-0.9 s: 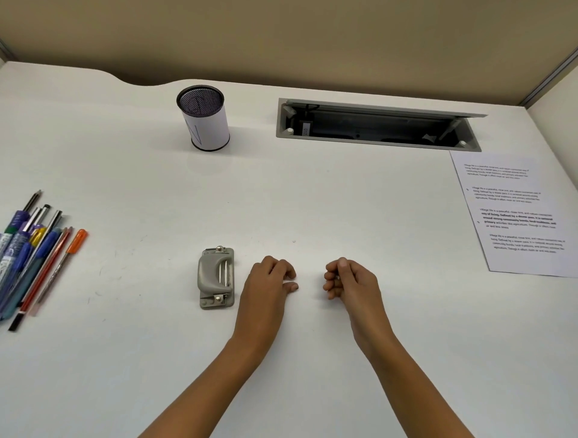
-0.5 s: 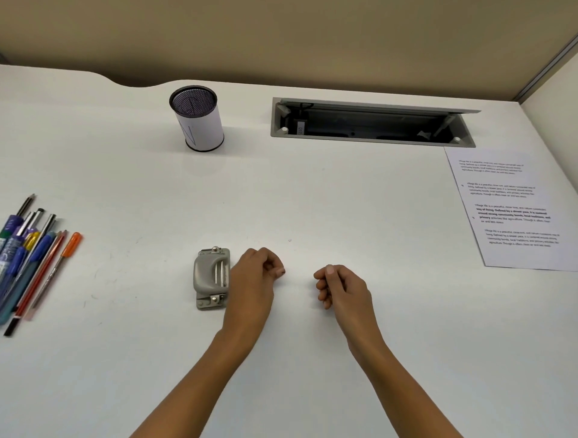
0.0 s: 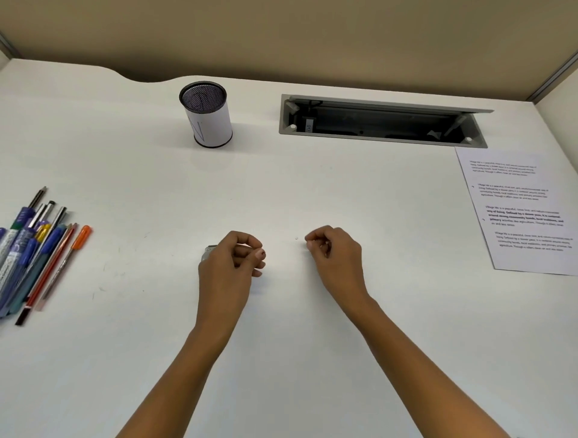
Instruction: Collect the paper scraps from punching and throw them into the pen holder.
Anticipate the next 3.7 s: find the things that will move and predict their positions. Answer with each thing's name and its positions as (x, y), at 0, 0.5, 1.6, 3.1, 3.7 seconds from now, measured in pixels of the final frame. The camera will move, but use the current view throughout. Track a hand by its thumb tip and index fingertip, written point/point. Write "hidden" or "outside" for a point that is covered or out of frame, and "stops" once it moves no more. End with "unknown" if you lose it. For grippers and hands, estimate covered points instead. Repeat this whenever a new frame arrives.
left hand: (255, 250)/(258, 248) (248, 247)/(253, 245) (287, 256)/(294, 255) (182, 242)/(166, 219) (183, 242)/(167, 220)
right hand: (314, 244)/(309, 242) (307, 231)/(306, 236) (295, 251)/(274, 266) (211, 70)/(202, 74) (243, 73)/(227, 72)

